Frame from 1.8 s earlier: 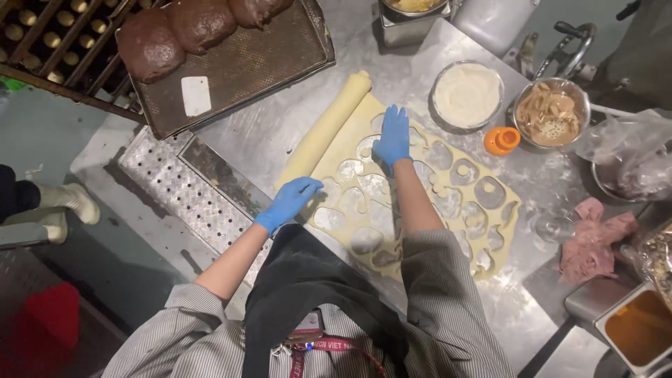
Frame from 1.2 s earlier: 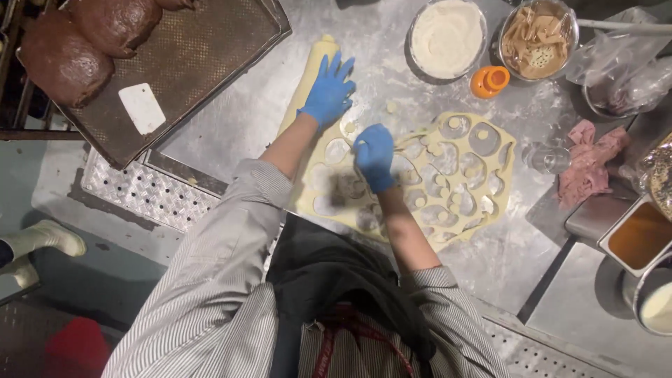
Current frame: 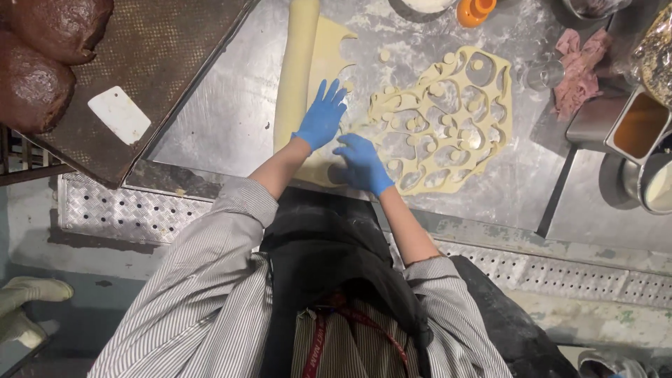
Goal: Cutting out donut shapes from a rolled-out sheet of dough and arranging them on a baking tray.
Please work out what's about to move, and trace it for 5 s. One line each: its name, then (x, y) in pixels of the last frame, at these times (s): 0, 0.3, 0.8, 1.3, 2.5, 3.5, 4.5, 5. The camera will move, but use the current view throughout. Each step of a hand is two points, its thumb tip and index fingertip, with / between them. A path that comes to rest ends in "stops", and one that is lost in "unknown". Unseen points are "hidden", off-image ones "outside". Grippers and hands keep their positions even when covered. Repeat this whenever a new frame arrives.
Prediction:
rolled sheet of pale dough: (301, 89) (296, 93) (306, 74) (303, 80) (305, 94) stops
scrap dough with cut-out holes: (441, 126) (427, 128) (442, 121) (445, 115) (477, 132) (671, 28) (517, 32) (535, 47)
left hand: (336, 116)/(340, 107) (317, 177)/(321, 169) (333, 121)/(332, 121) (330, 178)/(333, 160) (430, 95)/(420, 86) (350, 117)/(353, 105) (320, 125)/(317, 111) (317, 131)/(314, 119)
right hand: (339, 169)/(335, 151) (338, 181)/(338, 177) (342, 133)/(344, 120) (346, 166)/(343, 159) (487, 175)/(488, 176) outside (498, 60)/(501, 54) (425, 25)/outside

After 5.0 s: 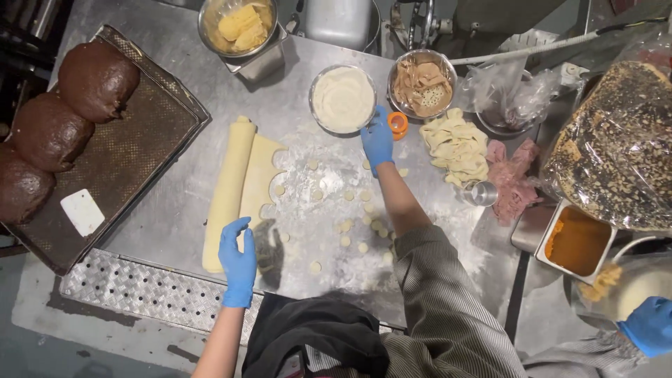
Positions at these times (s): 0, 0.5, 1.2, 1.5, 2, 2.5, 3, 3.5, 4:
orange plastic donut cutter: (396, 125) (419, 150) (463, 243) stops
bunch of small dough rounds: (359, 223) (359, 223) (359, 223) (359, 223) (359, 223) (347, 205) (355, 193) (385, 142) (388, 135)
left hand: (249, 229)/(247, 219) (305, 184)/(303, 174) (298, 169)/(286, 150) (279, 250)/(248, 246) (311, 235)/(286, 216) (337, 225)/(330, 194) (338, 230)/(315, 192) (379, 162)/(377, 129) (382, 211)/(379, 187)
right hand: (359, 126)/(375, 105) (415, 152)/(420, 156) (385, 191)/(410, 174) (344, 150)/(354, 121) (417, 255)/(438, 248) (366, 220)/(391, 211) (339, 224)/(368, 205) (384, 158)/(400, 137) (336, 105)/(335, 90)

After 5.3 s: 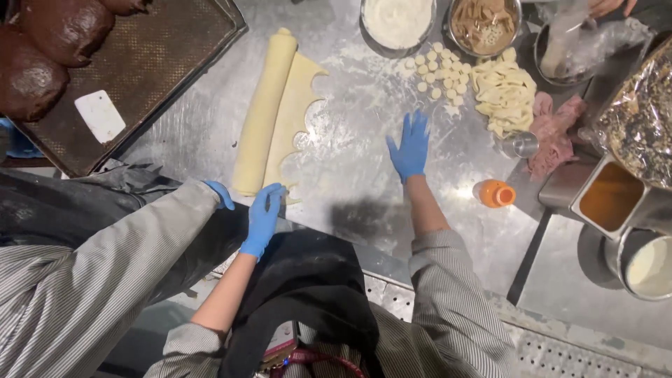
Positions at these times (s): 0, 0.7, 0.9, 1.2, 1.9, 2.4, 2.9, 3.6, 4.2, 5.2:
rolled sheet of pale dough: (272, 116) (272, 116) (272, 116) (272, 116) (272, 116) (272, 116) (272, 116) (272, 116) (272, 116) (233, 141)
left hand: (277, 195)/(277, 186) (287, 192)/(289, 183) (295, 187)/(297, 177) (299, 188)/(302, 177) (321, 191)/(322, 182) (312, 183)/(311, 176) (304, 185)/(299, 167) (282, 177)/(272, 160) (286, 179)/(276, 164) (217, 144)/(204, 129)
right hand: (384, 137)/(407, 113) (411, 202)/(434, 188) (384, 207)/(405, 191) (353, 213)/(360, 191) (346, 212)/(349, 191) (485, 202)/(515, 197) (463, 179)/(490, 165) (509, 119)/(538, 90) (504, 113)/(519, 100) (383, 172)/(403, 156)

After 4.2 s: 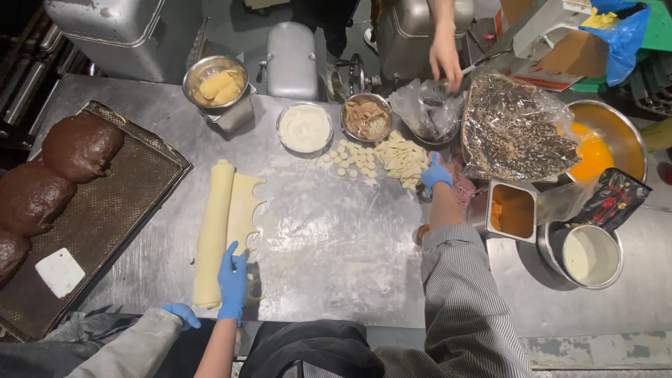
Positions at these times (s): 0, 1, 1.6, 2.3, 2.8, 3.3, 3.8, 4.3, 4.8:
rolled sheet of pale dough: (222, 231) (186, 227) (180, 223) (194, 220) (182, 223) (166, 229) (166, 225) (295, 230) (316, 257)
orange plastic donut cutter: (422, 234) (422, 234) (422, 234) (411, 239) (406, 218) (399, 226) stops
left hand: (245, 256)/(236, 244) (181, 237)/(168, 226) (204, 238)/(178, 224) (204, 234)/(176, 222) (198, 244)/(166, 228) (204, 204)/(177, 188) (201, 197)/(205, 188) (321, 197)/(327, 173) (309, 211)/(306, 209)
right hand: (420, 168)/(429, 156) (334, 233)/(347, 215) (269, 192)/(265, 170) (409, 241)/(426, 231) (393, 222)/(416, 210) (155, 302)/(182, 275) (161, 288)/(182, 280) (314, 331)/(336, 321) (306, 305)/(312, 291)

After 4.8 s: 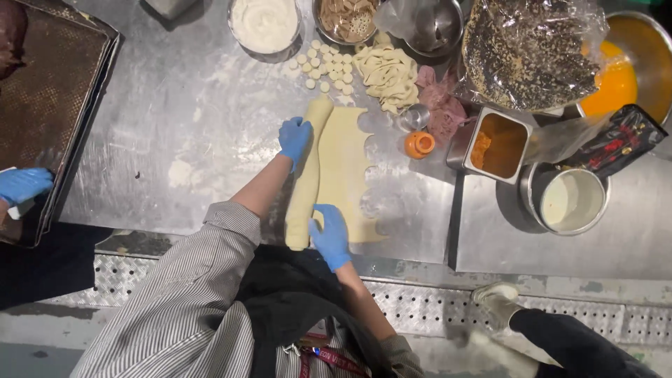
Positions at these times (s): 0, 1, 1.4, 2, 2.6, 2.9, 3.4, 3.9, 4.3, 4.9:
rolled sheet of pale dough: (320, 173) (307, 170) (316, 171) (312, 163) (294, 166) (300, 164) (302, 144) (316, 154) (327, 164) (326, 167)
left hand: (308, 125)/(305, 123) (272, 171)/(251, 156) (285, 163)/(270, 131) (288, 152)/(259, 127) (242, 207)/(225, 185) (260, 200)/(235, 180) (258, 213)/(247, 192) (253, 190)/(245, 184) (261, 195)/(252, 182) (275, 184)/(275, 157)
right hand: (312, 222)/(317, 208) (333, 218)/(342, 202) (329, 218)/(338, 202) (329, 218)/(337, 204) (327, 217)/(332, 205) (327, 208)/(333, 198) (221, 135)/(241, 114) (262, 159)/(269, 133) (276, 96)/(287, 85) (291, 160)/(303, 137)

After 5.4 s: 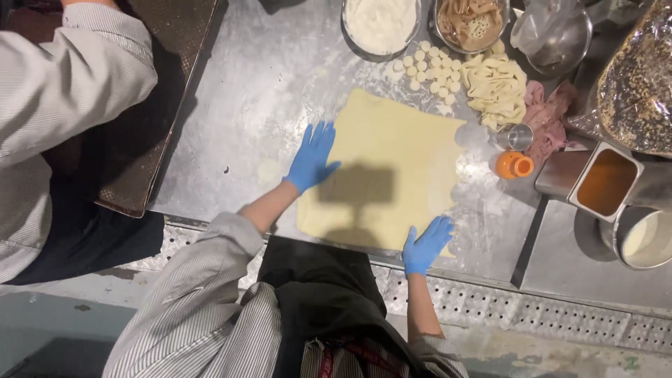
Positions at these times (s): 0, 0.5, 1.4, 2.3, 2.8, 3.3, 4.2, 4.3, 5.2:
left hand: (338, 162)/(333, 127) (328, 186)/(325, 157) (308, 210)/(298, 184) (315, 197)/(306, 172) (311, 201)/(303, 175) (307, 198)/(292, 173) (312, 188)/(298, 165) stops
right hand: (412, 226)/(442, 217) (360, 193)/(372, 166) (383, 71)/(377, 64) (376, 210)/(404, 190) (336, 165)/(347, 130) (352, 159)/(373, 141) (413, 184)/(414, 179) (411, 203)/(413, 190) (348, 155)/(368, 129)

